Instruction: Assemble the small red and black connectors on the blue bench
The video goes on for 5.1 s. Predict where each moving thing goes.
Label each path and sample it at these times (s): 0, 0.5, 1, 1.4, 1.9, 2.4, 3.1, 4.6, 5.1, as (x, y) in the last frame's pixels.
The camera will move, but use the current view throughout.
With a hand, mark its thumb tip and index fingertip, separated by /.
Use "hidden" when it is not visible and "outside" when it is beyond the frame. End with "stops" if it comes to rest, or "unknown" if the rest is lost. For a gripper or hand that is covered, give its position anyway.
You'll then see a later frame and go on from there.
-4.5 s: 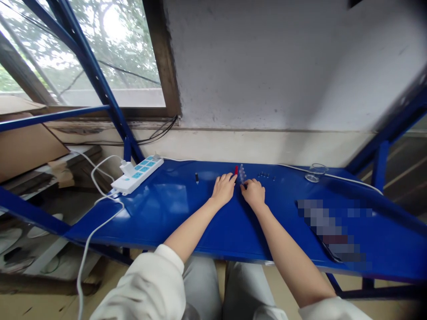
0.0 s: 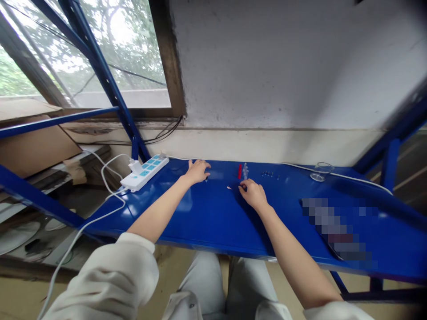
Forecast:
small red connector: (240, 176) (240, 176) (240, 173) (231, 178) (227, 177) (229, 177) (225, 176) (239, 181) (233, 164)
clear plastic sleeve: hidden hidden hidden (245, 174) (245, 174) (243, 174) (235, 178) hidden hidden
left hand: (210, 173)/(212, 169) (237, 182)/(241, 169) (238, 177)/(239, 176) (228, 179)/(229, 178) (225, 181)/(225, 180) (224, 179)/(224, 178) (222, 177)/(222, 173) (235, 180)/(235, 179) (229, 161)/(228, 161)
right hand: (242, 187)/(241, 185) (244, 187)/(247, 180) (241, 186)/(244, 180) (240, 185)/(243, 179) (240, 184)/(243, 178) (243, 178)/(242, 178) (242, 178)/(242, 179) (245, 179)/(242, 170) (246, 178)/(244, 168)

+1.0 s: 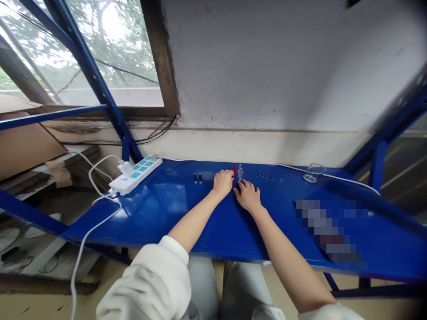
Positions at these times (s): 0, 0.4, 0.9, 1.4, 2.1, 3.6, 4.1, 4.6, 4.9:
small red connector: (234, 175) (225, 181) (221, 180) (223, 179) (219, 178) (233, 183) (227, 166) (207, 178) (205, 179)
clear plastic sleeve: hidden (240, 176) (240, 176) (237, 176) (229, 180) hidden hidden hidden hidden
left hand: (233, 178)/(234, 178) (222, 181)/(223, 180) (219, 183)/(219, 182) (219, 181)/(218, 180) (216, 179)/(216, 175) (229, 183)/(229, 182) (223, 163)/(222, 163) (206, 174)/(207, 175) (203, 174)/(205, 175)
right hand: (236, 188)/(238, 182) (235, 187)/(237, 180) (235, 186)/(237, 179) (238, 180)/(237, 180) (237, 180)/(236, 181) (239, 181)/(236, 172) (240, 180)/(238, 170) (237, 182)/(234, 173) (237, 182)/(234, 174)

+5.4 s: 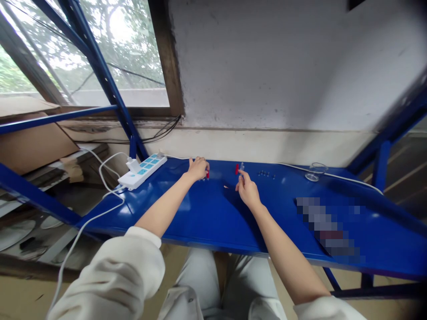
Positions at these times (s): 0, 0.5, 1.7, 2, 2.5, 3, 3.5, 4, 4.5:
small red connector: (237, 172) (237, 172) (237, 170) (233, 173) (228, 180) (228, 180) (229, 179) (227, 177) (231, 177)
left hand: (206, 172)/(208, 172) (211, 170)/(214, 166) (235, 173)/(237, 173) (232, 173)/(232, 173) (225, 180)/(223, 181) (225, 179)/(224, 178) (226, 180)/(225, 179) (223, 178)/(221, 177) (227, 178)/(225, 178)

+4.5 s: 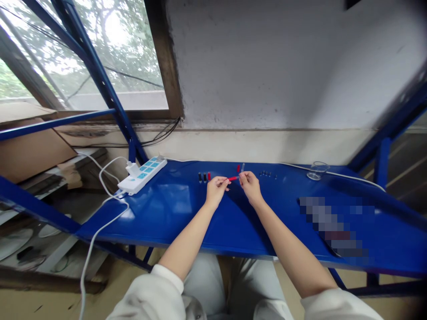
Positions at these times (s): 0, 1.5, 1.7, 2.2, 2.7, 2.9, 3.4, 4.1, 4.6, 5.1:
small red connector: (233, 179) (238, 176) (229, 169) (214, 177) stops
small red connector: (238, 169) (238, 169) (238, 169) (238, 169) (238, 169) (238, 169) (238, 169) hidden hidden (234, 180)
left hand: (229, 180)/(227, 180) (237, 172)/(234, 175) (229, 167)/(229, 168) (213, 174)/(215, 175) (212, 173)/(214, 174) (213, 173)/(215, 174) (217, 171)/(220, 168) (237, 173)/(239, 164) (235, 171)/(237, 170) (232, 182)/(230, 182)
right hand: (242, 174)/(240, 177) (243, 180)/(238, 171) (240, 181)/(235, 172) (238, 183)/(233, 173) (238, 183)/(233, 173) (238, 183)/(233, 173) (241, 182)/(237, 175) (243, 186)/(244, 177) (241, 184)/(244, 177) (236, 178)/(240, 172)

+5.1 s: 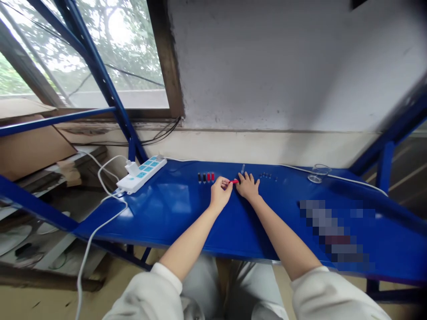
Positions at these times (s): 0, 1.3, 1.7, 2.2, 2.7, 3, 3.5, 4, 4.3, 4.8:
small red connector: (234, 181) (230, 180) (233, 180) (227, 179) (219, 177) stops
clear plastic sleeve: (243, 169) (240, 177) (239, 179) hidden hidden hidden hidden hidden hidden hidden
left hand: (231, 183)/(229, 183) (226, 181)/(225, 180) (231, 181)/(229, 180) (220, 175)/(222, 171) (208, 174)/(209, 171) (215, 175)/(216, 176) (230, 187)/(229, 194) (230, 187)/(229, 195) (230, 187)/(229, 194) (224, 183)/(222, 179)
right hand: (236, 180)/(240, 174) (247, 171)/(246, 175) (238, 175)/(238, 178) (226, 184)/(228, 185) (219, 182)/(220, 183) (219, 185)/(222, 182) (235, 180)/(236, 186) stops

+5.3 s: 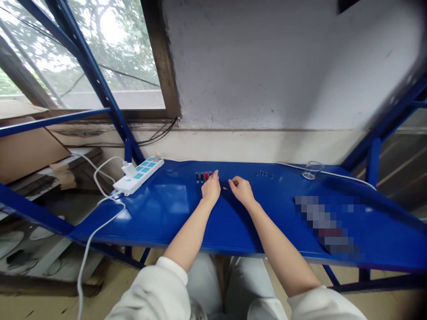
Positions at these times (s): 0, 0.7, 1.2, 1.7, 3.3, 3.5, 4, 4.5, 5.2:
small red connector: (218, 175) (229, 177) (226, 177) (226, 176) (225, 179) (226, 180) (237, 167) stops
left hand: (218, 178)/(218, 171) (225, 178)/(225, 176) (222, 175)/(223, 179) (221, 174)/(223, 178) (223, 178)/(224, 177) (224, 179)/(227, 177) (227, 188)/(230, 188) (229, 188)/(232, 191) (220, 186)/(215, 170)
right hand: (230, 181)/(232, 186) (236, 173)/(235, 184) (234, 174)/(234, 185) (235, 173)/(234, 184) (224, 183)/(226, 183) (224, 185)/(226, 186) (237, 170)/(239, 172) (237, 171)/(240, 172) (240, 173)/(240, 173)

